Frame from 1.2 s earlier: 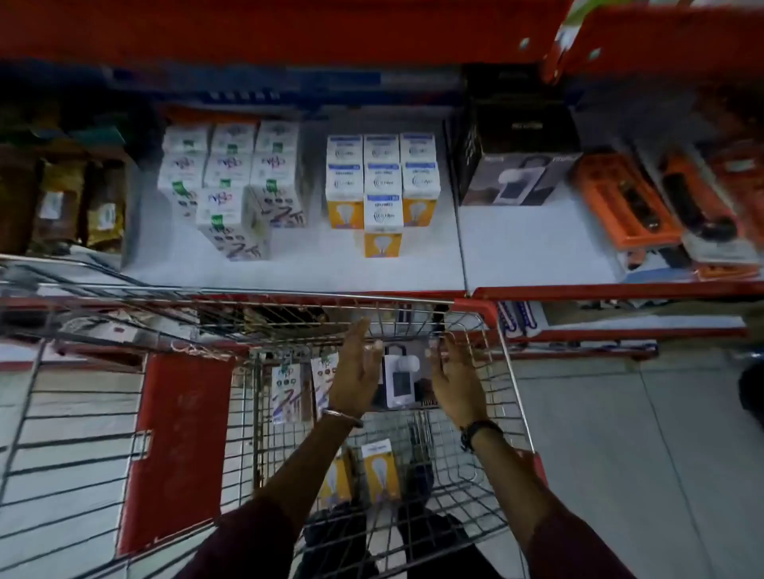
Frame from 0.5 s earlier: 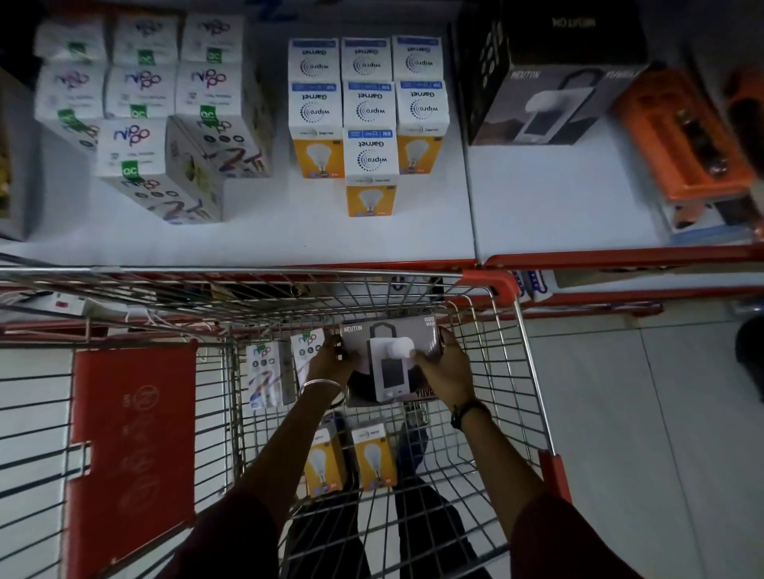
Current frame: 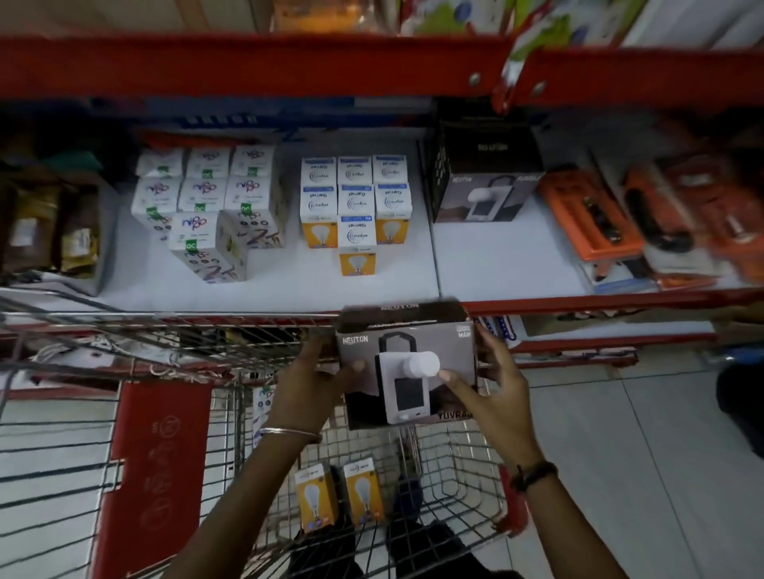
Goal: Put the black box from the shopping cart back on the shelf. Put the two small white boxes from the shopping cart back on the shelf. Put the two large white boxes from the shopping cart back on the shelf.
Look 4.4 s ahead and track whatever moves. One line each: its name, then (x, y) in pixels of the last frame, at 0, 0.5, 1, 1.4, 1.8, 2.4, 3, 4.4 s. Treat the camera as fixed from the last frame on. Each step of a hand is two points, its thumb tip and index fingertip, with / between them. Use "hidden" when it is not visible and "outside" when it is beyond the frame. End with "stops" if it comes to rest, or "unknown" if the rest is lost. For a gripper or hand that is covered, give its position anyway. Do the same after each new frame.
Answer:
black Neuton box: (407, 365) (500, 241) (497, 237) stops
small white and yellow bulb box: (314, 498) (314, 498) (314, 498) (314, 498) (317, 495) (311, 472) (283, 327) (304, 250)
small white and yellow bulb box: (363, 491) (363, 491) (363, 491) (363, 491) (357, 491) (358, 458) (394, 325) (391, 246)
left hand: (362, 363)/(343, 337) (458, 255)/(452, 250) (448, 269)/(446, 251) (323, 414)/(319, 405) (326, 471)/(301, 458) (318, 460)/(301, 446) (305, 341)/(268, 319) (257, 372)/(239, 364)
right hand: (442, 376)/(472, 326) (545, 246)/(563, 229) (534, 252)/(558, 242) (384, 407)/(392, 394) (343, 470)/(372, 434) (348, 457)/(371, 432) (384, 345)/(419, 316) (311, 372)/(332, 359)

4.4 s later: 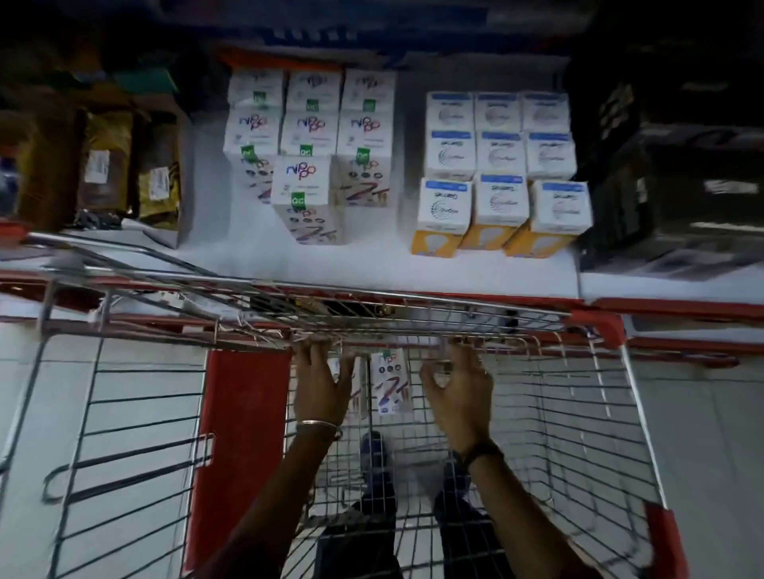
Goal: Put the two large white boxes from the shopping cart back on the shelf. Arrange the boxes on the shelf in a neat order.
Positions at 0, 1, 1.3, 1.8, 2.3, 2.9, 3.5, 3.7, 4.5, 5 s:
large white Nippo box: (345, 384) (351, 370) (337, 362) (126, 192) (212, 189) (231, 198) (245, 189) stops
large white Nippo box: (389, 381) (416, 366) (429, 355) (397, 196) (362, 199) (366, 205) (363, 191) stops
left hand: (353, 351)/(330, 337) (369, 378)/(345, 341) (353, 382)/(324, 335) (201, 230)/(116, 191) (251, 213)/(204, 196) (227, 194)/(223, 213) (248, 186)/(249, 207) (246, 183)/(246, 213) (447, 207)/(434, 215) (445, 198)/(435, 208)
right hand: (420, 360)/(439, 344) (404, 379)/(427, 344) (416, 371)/(449, 332) (368, 241)/(415, 189) (342, 225)/(375, 201) (364, 207)/(406, 219) (357, 197)/(379, 212) (361, 197)/(389, 213) (565, 203)/(546, 225) (555, 209)/(553, 221)

